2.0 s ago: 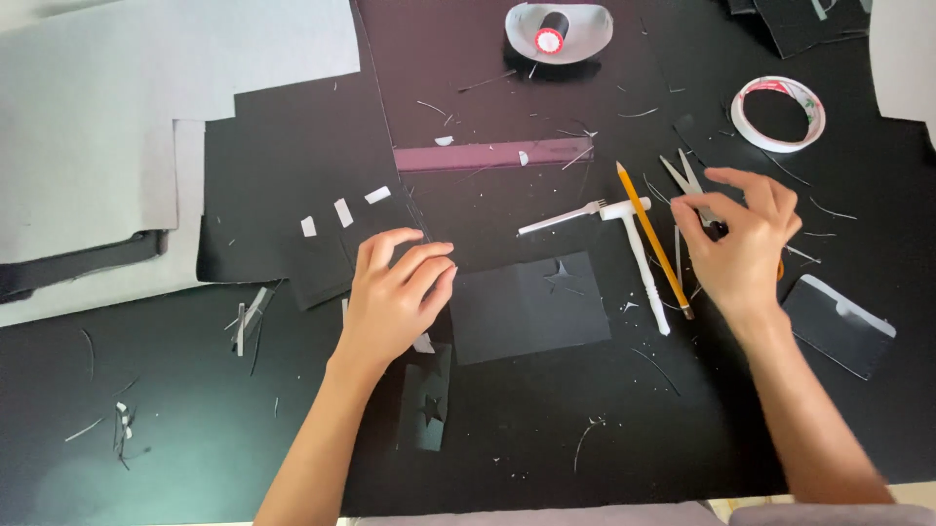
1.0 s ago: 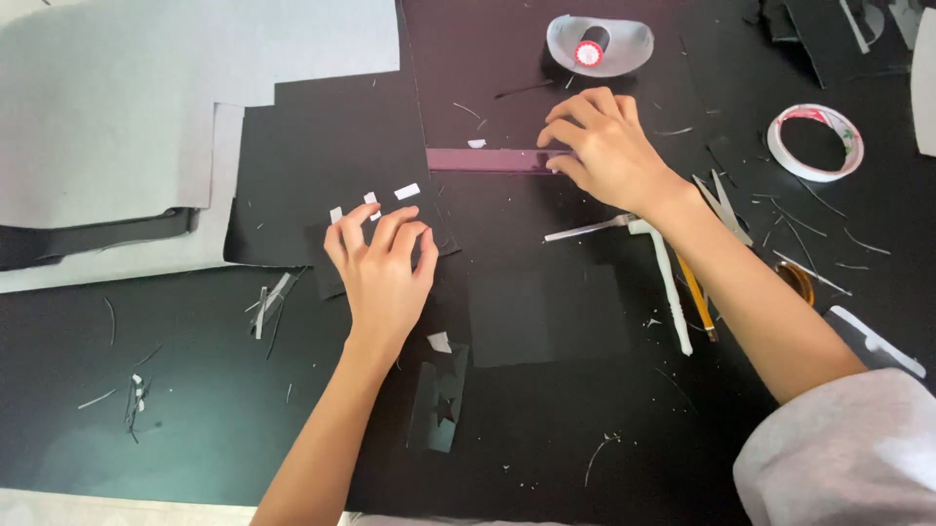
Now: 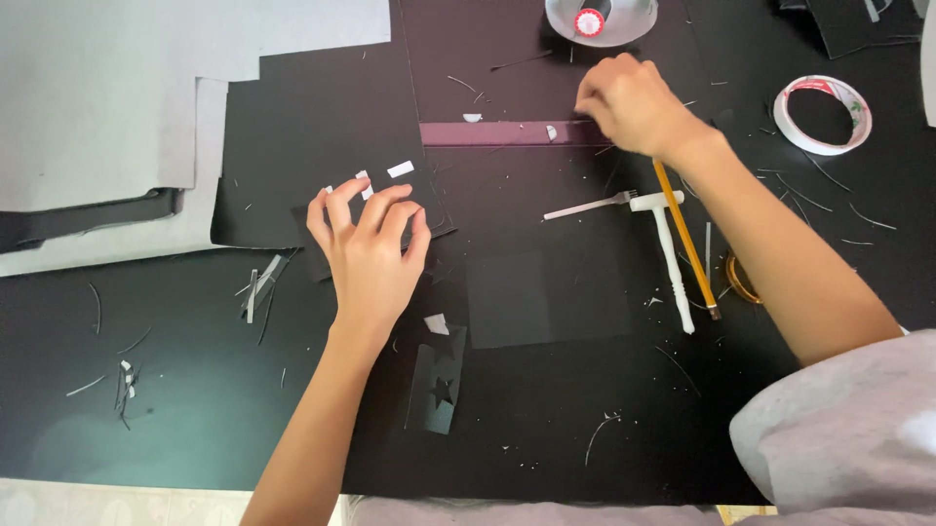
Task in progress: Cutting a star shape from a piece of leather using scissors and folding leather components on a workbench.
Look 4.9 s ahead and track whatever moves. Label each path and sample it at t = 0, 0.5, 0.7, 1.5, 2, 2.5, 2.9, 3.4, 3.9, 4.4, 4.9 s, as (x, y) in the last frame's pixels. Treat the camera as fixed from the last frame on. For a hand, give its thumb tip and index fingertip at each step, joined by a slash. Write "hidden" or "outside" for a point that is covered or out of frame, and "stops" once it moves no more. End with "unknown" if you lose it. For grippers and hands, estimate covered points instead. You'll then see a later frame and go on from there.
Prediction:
needle with black thread: (604, 150) (604, 150) (604, 150) (609, 133) (602, 149) (595, 146) (593, 152) (590, 153) (596, 151) (578, 145) (488, 227)
left hand: (408, 204)/(410, 219) (412, 208)/(412, 222) (413, 209)/(413, 222) (416, 211)/(416, 226) (426, 219)/(428, 222) (426, 220)/(428, 222) (424, 224)/(427, 226) (425, 225)/(428, 228) (427, 222)/(424, 229) (430, 222)/(427, 230) (511, 268)/(496, 224)
right hand: (585, 101)/(589, 111) (639, 122)/(631, 112) (631, 135)/(622, 133) (637, 135)/(616, 125) (615, 147)/(608, 139) (616, 149)/(602, 141) (607, 156)/(595, 151) (604, 155)/(598, 152) (609, 151)/(602, 158) (602, 149)/(586, 151) (497, 233)/(486, 227)

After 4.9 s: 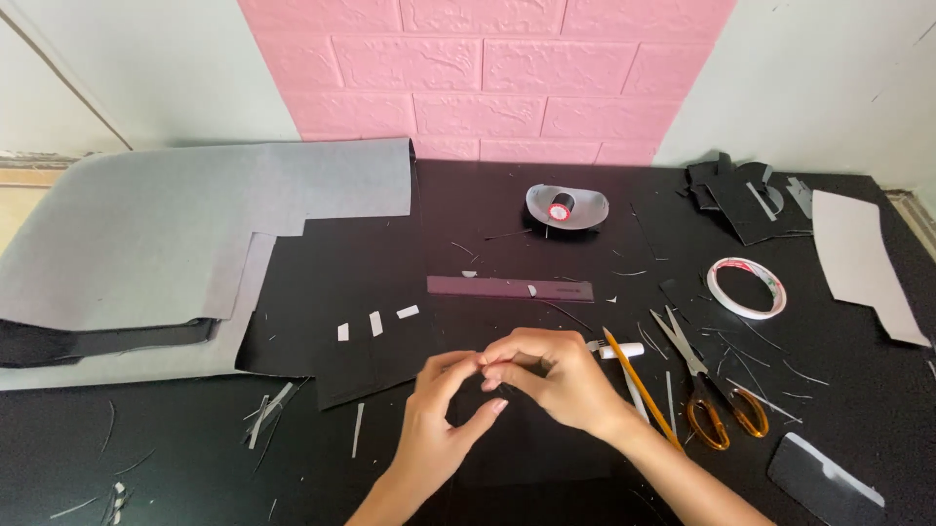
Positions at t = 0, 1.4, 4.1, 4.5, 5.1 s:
needle with black thread: (481, 365) (532, 306) (526, 298) (537, 320) hidden
left hand: (500, 401)/(488, 363) (506, 390)/(496, 349) (562, 409)/(466, 211) (482, 436)/(480, 411) (362, 355)/(338, 321)
right hand: (489, 371)/(480, 366) (544, 318)/(534, 309) (543, 310)/(533, 300) (552, 322)/(542, 319) (480, 337)/(481, 327)

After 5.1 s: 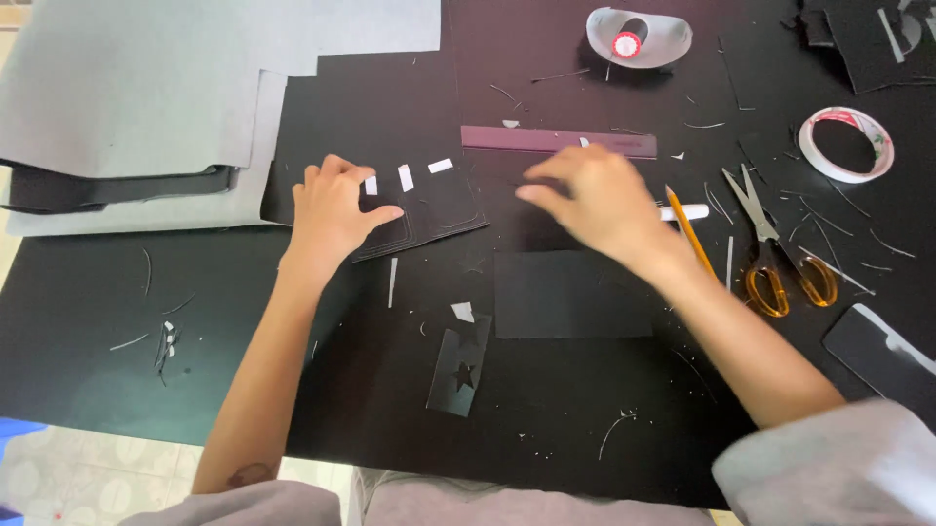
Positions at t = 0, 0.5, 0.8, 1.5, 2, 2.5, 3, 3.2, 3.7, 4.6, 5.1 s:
black leather wallet with white tape tabs: (414, 212) (415, 224) (455, 188) (409, 174) (388, 173) (400, 189) (395, 186) (394, 184) (401, 183) (563, 298) (559, 301)
metal pronged stitching chisel: (611, 208) (611, 208) (611, 208) (606, 211) (631, 138) stops
small black leather star: hidden hidden (473, 264) (473, 264) (473, 264) (473, 264) (473, 264) (469, 266) (543, 281) hidden hidden
left hand: (395, 212)/(367, 175) (391, 214)/(374, 164) (417, 199)/(402, 156) (373, 157)/(370, 153) (359, 152)/(356, 152) (378, 173)/(365, 149) (374, 187)/(351, 149) (376, 185)/(351, 148) (384, 181)/(358, 143) (536, 298)/(510, 233) (525, 316)/(514, 219)
right hand: (529, 190)/(530, 180) (467, 201)/(473, 177) (514, 155)/(524, 145) (626, 211)/(632, 212) (642, 149)/(644, 139) (526, 297)/(520, 279) (476, 270)/(476, 257) (475, 269)/(473, 263) (546, 287)/(552, 278) (691, 275)/(692, 260) (657, 280)/(654, 251)

